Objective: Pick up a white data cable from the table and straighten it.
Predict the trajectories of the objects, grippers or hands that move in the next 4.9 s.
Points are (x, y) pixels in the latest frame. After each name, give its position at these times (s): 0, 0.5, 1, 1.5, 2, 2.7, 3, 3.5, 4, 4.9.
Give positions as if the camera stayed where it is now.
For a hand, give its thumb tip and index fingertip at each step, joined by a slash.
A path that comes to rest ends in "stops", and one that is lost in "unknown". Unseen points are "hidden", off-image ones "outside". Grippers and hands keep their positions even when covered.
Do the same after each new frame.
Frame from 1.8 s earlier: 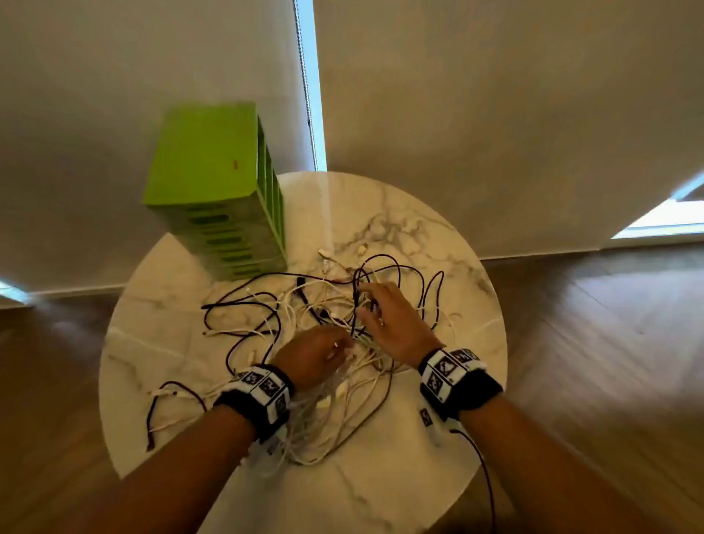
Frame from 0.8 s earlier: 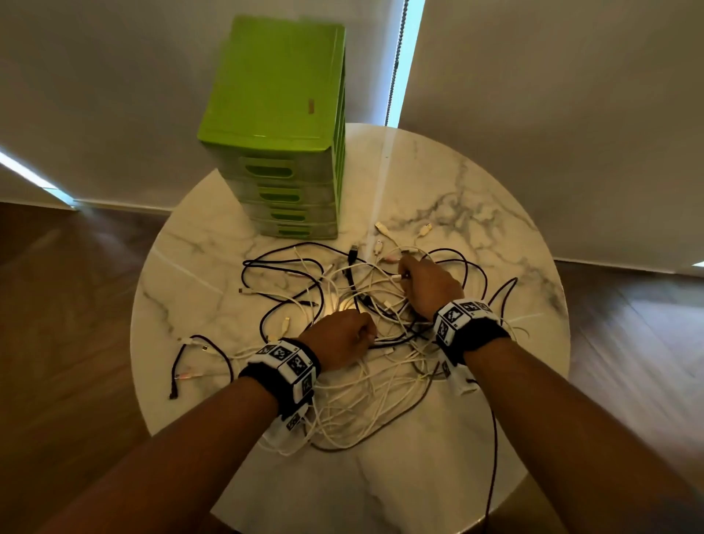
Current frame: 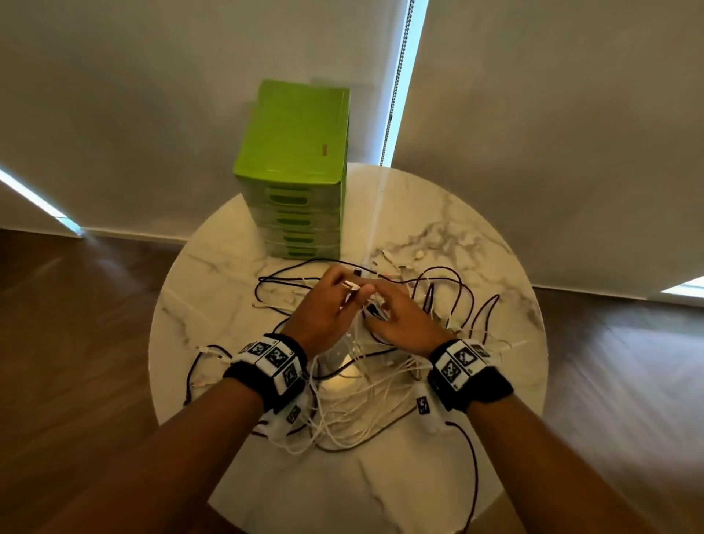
white data cable: (354, 288) (312, 306) (350, 322) (332, 308) (294, 289) (336, 314) (266, 260) (327, 284) (347, 285) (509, 390)
left hand: (366, 285)/(367, 291) (222, 230)/(239, 274) (340, 287)/(355, 311) (300, 264)/(326, 286) (176, 194)/(200, 236) (299, 249)/(309, 276) (121, 151)/(132, 182) (353, 292)/(351, 287) (302, 283)/(306, 290) (506, 367)/(489, 364)
right hand: (364, 318)/(354, 290) (373, 314)/(378, 327) (346, 339)/(356, 357) (333, 346)/(347, 352) (366, 306)/(378, 322) (345, 340)/(360, 349) (374, 328)/(385, 347) (356, 297)/(350, 301) (364, 355)/(368, 356) (514, 414)/(528, 368)

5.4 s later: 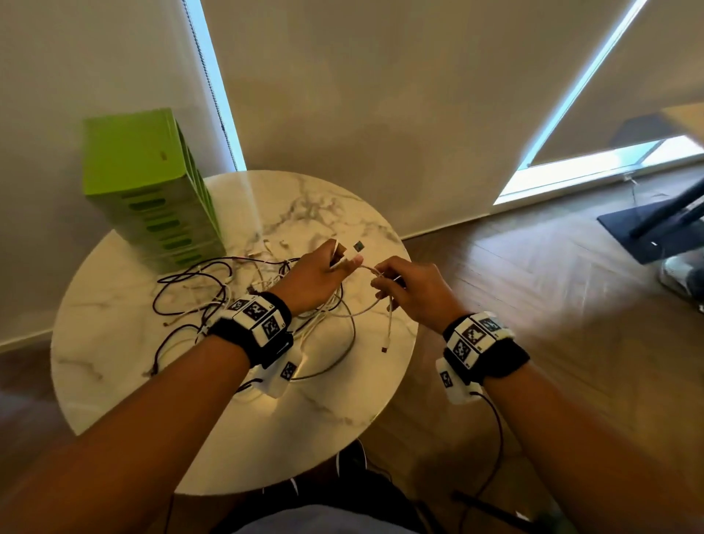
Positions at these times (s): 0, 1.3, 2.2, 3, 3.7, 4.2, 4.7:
white data cable: (374, 271) (398, 329) (425, 331) (333, 309) (283, 313) (279, 319) (269, 318)
white data cable: hidden hidden hidden hidden (288, 254) (274, 220) (237, 244)
left hand: (362, 254)/(342, 266) (420, 280)/(417, 288) (408, 255)/(412, 281) (308, 201)/(305, 216) (244, 236)/(258, 242) (238, 241)/(251, 250) (229, 225)/(236, 227)
right hand: (378, 280)/(376, 275) (467, 406)/(436, 354) (450, 360)/(458, 320) (357, 342)/(362, 352) (286, 253)/(295, 255) (273, 180)/(273, 185) (238, 229)/(240, 233)

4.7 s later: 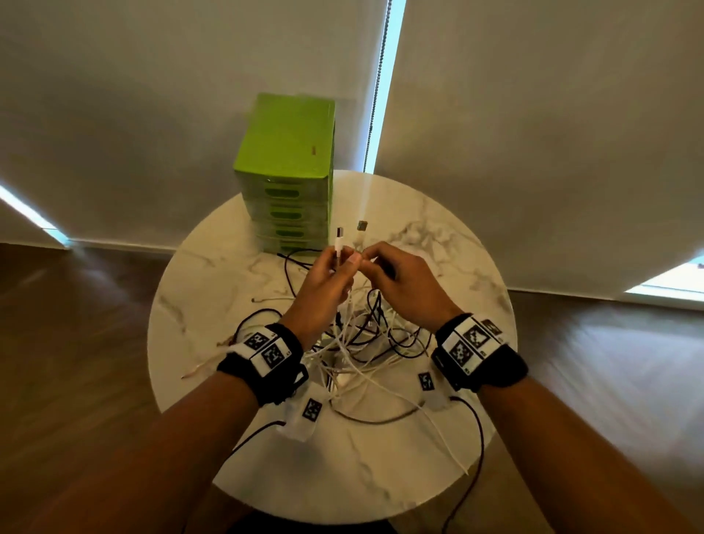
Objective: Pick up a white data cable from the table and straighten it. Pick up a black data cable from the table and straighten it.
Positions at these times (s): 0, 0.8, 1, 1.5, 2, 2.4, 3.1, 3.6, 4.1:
white data cable: (357, 371) (356, 366) (363, 389) (365, 371) (353, 384) (360, 389) (345, 379) (363, 408) (397, 415)
white data cable: (354, 275) (341, 278) (353, 248) (339, 290) (344, 237) (342, 267) (328, 241) (360, 279) (437, 310)
left hand: (355, 254)/(360, 258) (264, 189)/(274, 205) (310, 241)/(317, 282) (301, 211)/(317, 184) (309, 252)/(327, 275) (324, 231)/(341, 252) (278, 227)/(288, 226) (335, 241)/(348, 243) (423, 268)/(430, 282)
right hand: (361, 261)/(361, 264) (383, 288)/(392, 304) (371, 248)/(376, 273) (341, 310)/(359, 337) (372, 243)/(380, 278) (334, 289)/(348, 319) (359, 244)/(355, 264) (367, 301)/(374, 311) (439, 333)/(437, 339)

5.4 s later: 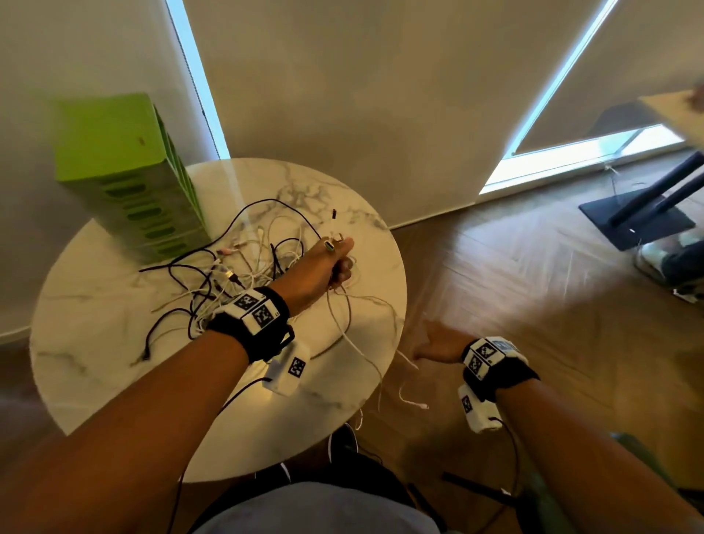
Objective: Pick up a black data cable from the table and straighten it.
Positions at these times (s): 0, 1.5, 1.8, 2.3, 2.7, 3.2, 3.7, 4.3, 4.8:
white data cable: (352, 345) (292, 280) (265, 247) (266, 313) (249, 326) (272, 330) (252, 330) (234, 321) (241, 348)
white data cable: (387, 308) (298, 276) (271, 248) (253, 309) (236, 328) (257, 329) (241, 324) (210, 311) (220, 333)
black data cable: (242, 284) (242, 284) (242, 284) (242, 284) (235, 293) (233, 227) (215, 258) (207, 290) (190, 234)
left hand: (348, 240)/(339, 255) (271, 219)/(293, 245) (207, 187)/(244, 200) (189, 228)/(209, 247) (180, 252)/(199, 272) (201, 263)/(219, 274) (198, 238)/(211, 225) (111, 234)/(150, 254) (153, 235)/(184, 267)
right hand: (409, 353)/(410, 323) (305, 297)/(316, 315) (290, 266)/(300, 279) (257, 271)/(266, 280) (231, 295)/(256, 297) (223, 157)/(223, 169) (205, 237)/(214, 246) (220, 310)/(247, 315) (211, 228)/(234, 250)

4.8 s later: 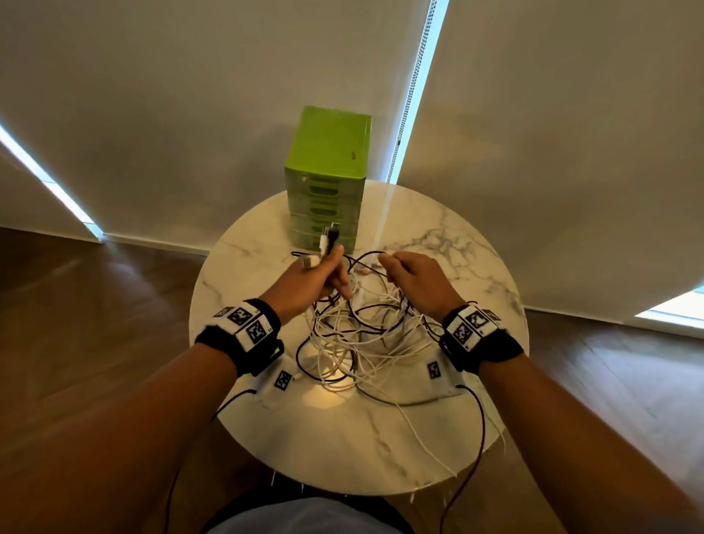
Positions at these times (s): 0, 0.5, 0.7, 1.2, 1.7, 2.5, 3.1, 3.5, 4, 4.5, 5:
white data cable: (363, 377) (378, 356) (360, 357) (372, 372) (356, 356) (412, 405) (478, 460) (470, 440) (486, 433) (498, 434) (508, 368)
white data cable: (352, 352) (364, 331) (344, 332) (364, 353) (345, 329) (407, 376) (459, 463) (460, 452) (483, 412) (496, 422) (505, 364)
black data cable: (366, 254) (359, 275) (346, 271) (355, 278) (336, 258) (440, 330) (524, 398) (514, 407) (569, 390) (509, 404) (511, 371)
left hand: (342, 244)/(350, 280) (335, 214)/(344, 191) (283, 194)/(292, 173) (357, 234)/(374, 229) (289, 181)/(318, 189) (449, 247)/(457, 269) (550, 347)/(556, 378) (518, 305)/(513, 332) (533, 305)/(527, 336) (560, 326)/(538, 350) (527, 310)/(514, 334)
right hand: (383, 254)/(391, 282) (357, 314)/(371, 331) (386, 307)/(390, 325) (357, 267)/(357, 290) (384, 304)/(388, 320) (481, 346)/(476, 360) (515, 409)/(500, 404) (531, 443)/(522, 462) (547, 380)/(509, 381) (492, 400)/(482, 378) (494, 372)/(491, 398)

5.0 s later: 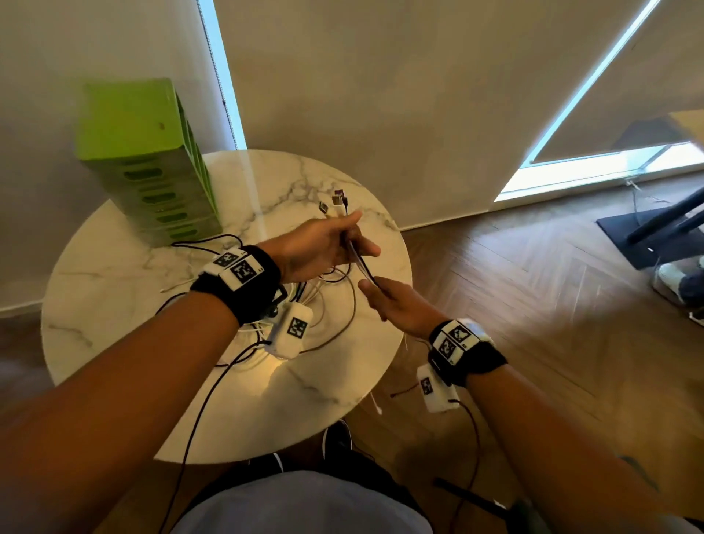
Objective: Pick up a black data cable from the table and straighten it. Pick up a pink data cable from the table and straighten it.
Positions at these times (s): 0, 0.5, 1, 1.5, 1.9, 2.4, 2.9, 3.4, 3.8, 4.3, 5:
white data cable: (365, 271) (299, 249) (268, 309) (267, 304) (264, 304) (286, 310) (289, 317) (273, 314) (245, 305) (263, 343) (257, 315)
white data cable: (362, 269) (295, 248) (252, 307) (251, 303) (248, 304) (270, 307) (271, 313) (259, 309) (225, 296) (246, 330) (230, 310)
black data cable: (367, 272) (302, 248) (279, 327) (264, 325) (256, 323) (275, 330) (276, 336) (272, 337) (245, 322) (245, 361) (230, 337)
pink data cable: hidden hidden hidden (247, 257) (242, 254) (241, 233) (255, 206) (219, 240) (229, 273) (219, 226) (193, 249)
left hand: (358, 215)/(352, 239) (269, 196)/(245, 189) (204, 212)/(196, 225) (206, 235)/(206, 247) (207, 237)/(212, 248) (240, 237)/(236, 245) (211, 239)/(205, 250) (208, 222)/(220, 232) (115, 200)/(133, 216) (190, 225)/(222, 245) (88, 179)/(111, 193)
right hand: (360, 281)/(369, 303) (325, 263)/(334, 279) (260, 268)/(282, 285) (251, 258)/(266, 270) (249, 264)/(257, 268) (253, 230)/(247, 236) (261, 210)/(261, 215) (219, 244)/(227, 251) (270, 288)/(284, 308) (231, 224)/(239, 252) (268, 276)/(287, 297)

